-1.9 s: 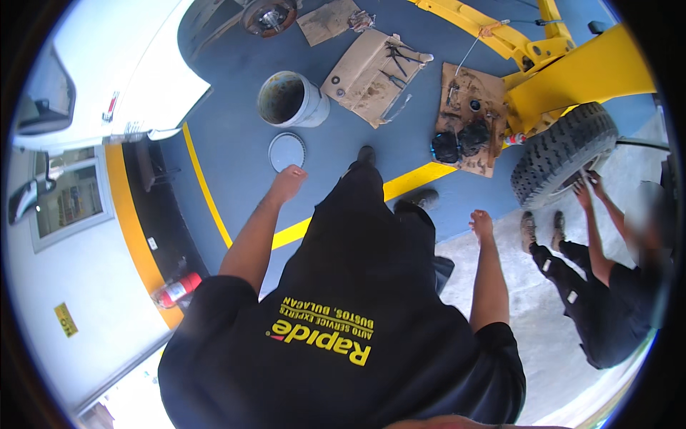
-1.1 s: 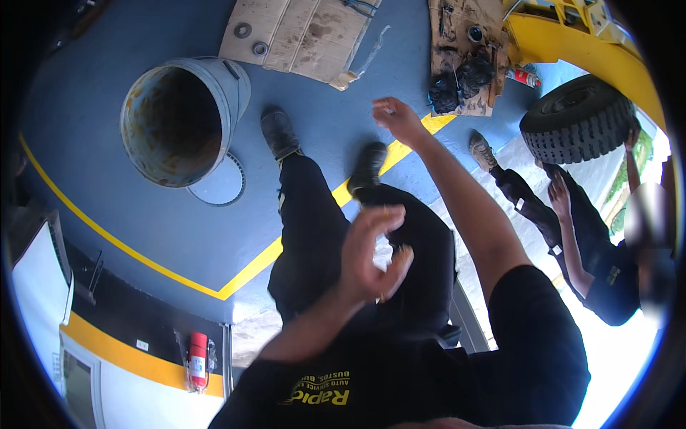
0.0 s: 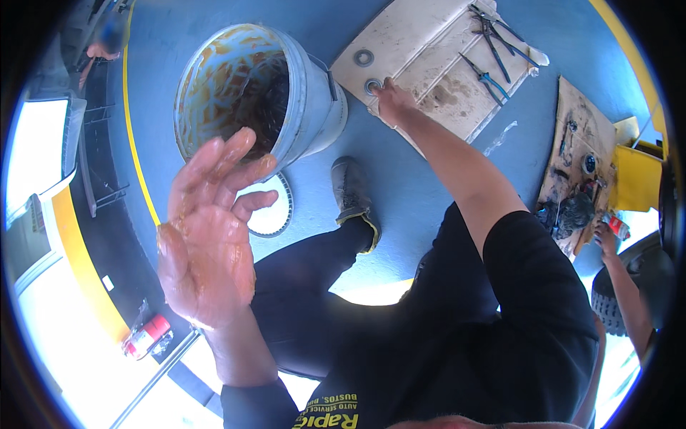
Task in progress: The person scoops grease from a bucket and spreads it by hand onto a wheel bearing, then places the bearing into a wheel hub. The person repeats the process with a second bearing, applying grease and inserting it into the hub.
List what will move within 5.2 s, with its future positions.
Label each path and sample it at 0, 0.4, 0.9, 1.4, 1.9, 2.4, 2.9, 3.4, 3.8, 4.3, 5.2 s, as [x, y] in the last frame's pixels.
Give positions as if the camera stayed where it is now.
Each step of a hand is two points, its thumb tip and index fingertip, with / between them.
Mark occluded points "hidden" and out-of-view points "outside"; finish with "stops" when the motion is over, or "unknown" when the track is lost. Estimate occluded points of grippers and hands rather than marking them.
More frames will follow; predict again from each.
left hand: [143, 235]/[211, 140] [123, 201]/[190, 124] [90, 157]/[143, 84] [45, 170]/[81, 93] [67, 184]/[96, 120] [61, 131]/[92, 74] [65, 156]/[83, 118] [64, 176]/[75, 151] [68, 159]/[80, 136] [73, 167]/[81, 135] [99, 157]/[100, 107]
right hand: [382, 102]/[376, 91] [404, 65]/[376, 69] [369, 136]/[358, 89] [296, 170]/[267, 124] [314, 171]/[285, 126] [325, 107]/[267, 95] [329, 86]/[267, 79] [347, 139]/[291, 118] [316, 124]/[275, 115] [328, 160]/[298, 106] [330, 145]/[296, 112]

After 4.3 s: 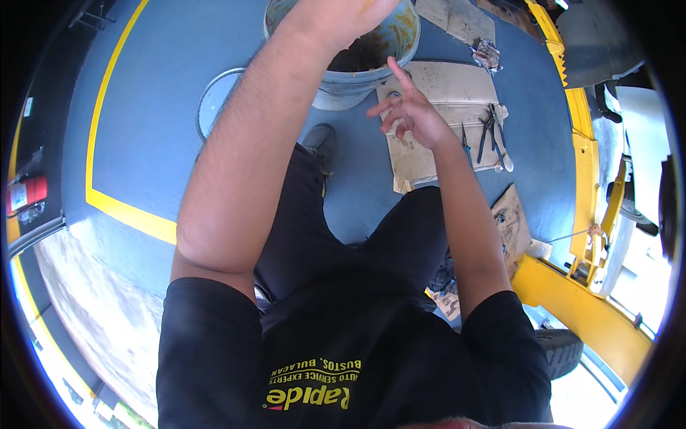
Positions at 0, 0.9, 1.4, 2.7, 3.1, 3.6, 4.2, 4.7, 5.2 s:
left hand: outside outside outside [450, 10]/outside [459, 11]/outside outside [481, 3]/outside [460, 4]/outside [461, 4]/outside
right hand: [395, 110]/[390, 68] [423, 103]/[400, 69] [394, 104]/[408, 45] [437, 73]/[418, 56] [412, 91]/[409, 81] [425, 108]/[424, 90] [434, 54]/[406, 40] [467, 83]/[437, 59] [479, 75]/[431, 55]

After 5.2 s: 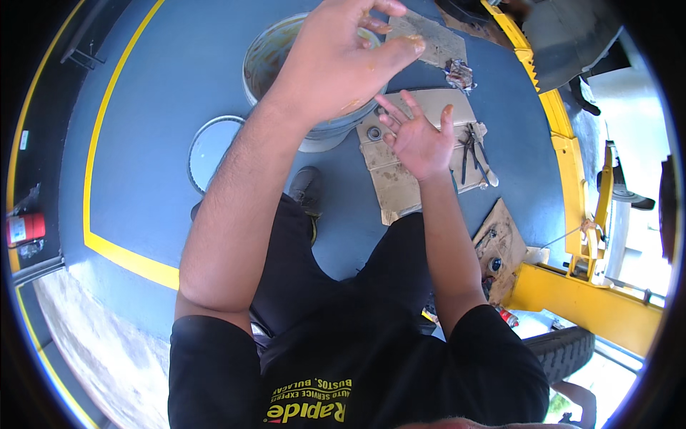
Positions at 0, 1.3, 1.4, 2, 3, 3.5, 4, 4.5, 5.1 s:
left hand: [414, 47]/[393, 19] [432, 37]/[407, 10] [432, 38]/[408, 8] [424, 38]/[402, 8] [425, 44]/[405, 20] [420, 42]/[399, 19] [387, 26]/[381, 12] [399, 34]/[383, 18] [414, 39]/[396, 22]
right hand: [447, 105]/[401, 90] [385, 113]/[406, 121] [382, 110]/[375, 148] [359, 99]/[362, 151] [386, 98]/[408, 97] [382, 101]/[407, 72] [467, 106]/[416, 86] [401, 88]/[380, 67] [439, 92]/[395, 80]

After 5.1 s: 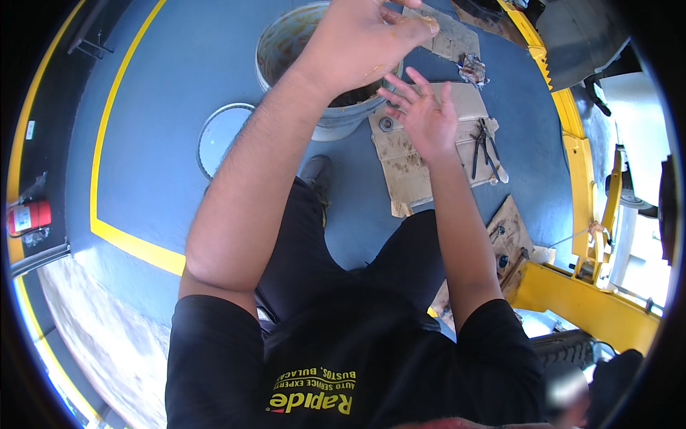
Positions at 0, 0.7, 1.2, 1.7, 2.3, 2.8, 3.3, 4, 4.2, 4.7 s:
left hand: [430, 28]/[412, 11] outside outside/[383, 17] outside/[376, 2] outside/[392, 0] outside outside outside/[398, 5] outside/[396, 5] outside
right hand: [453, 83]/[409, 70] [390, 156]/[402, 134] [392, 169]/[400, 127] [459, 106]/[406, 79] [379, 135]/[381, 118] [403, 135]/[399, 118] [418, 116]/[402, 91] [435, 99]/[406, 90] [439, 133]/[417, 123] [382, 167]/[385, 156]

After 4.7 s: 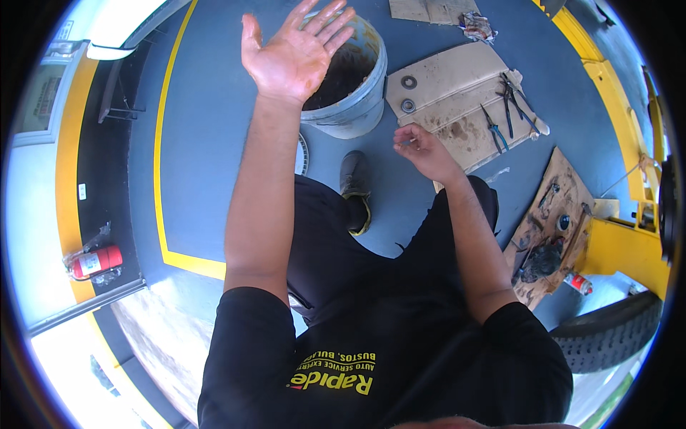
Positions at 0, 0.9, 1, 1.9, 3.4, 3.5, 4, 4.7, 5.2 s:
left hand: [243, 13]/outside [226, 5]/outside [212, 8]/outside outside outside outside outside outside outside
right hand: [395, 146]/[397, 135] [353, 69]/[362, 30] [337, 70]/[342, 30] [454, 56]/[391, 48] [437, 39]/[376, 40] [437, 43]/[381, 43] [474, 64]/[423, 65] [387, 151]/[376, 112] [384, 127]/[369, 90]

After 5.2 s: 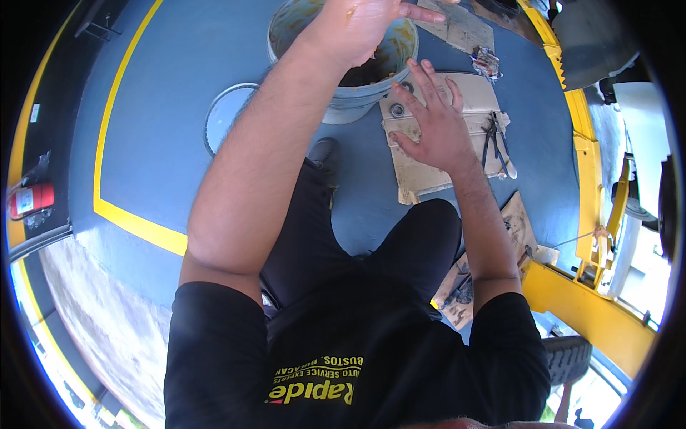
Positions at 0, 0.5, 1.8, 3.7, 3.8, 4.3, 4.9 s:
right hand: [397, 129]/[399, 88] [440, 58]/[382, 48] [415, 109]/[425, 64] [413, 92]/[387, 126] [412, 89]/[389, 124] [398, 74]/[418, 71] [395, 103]/[371, 91]

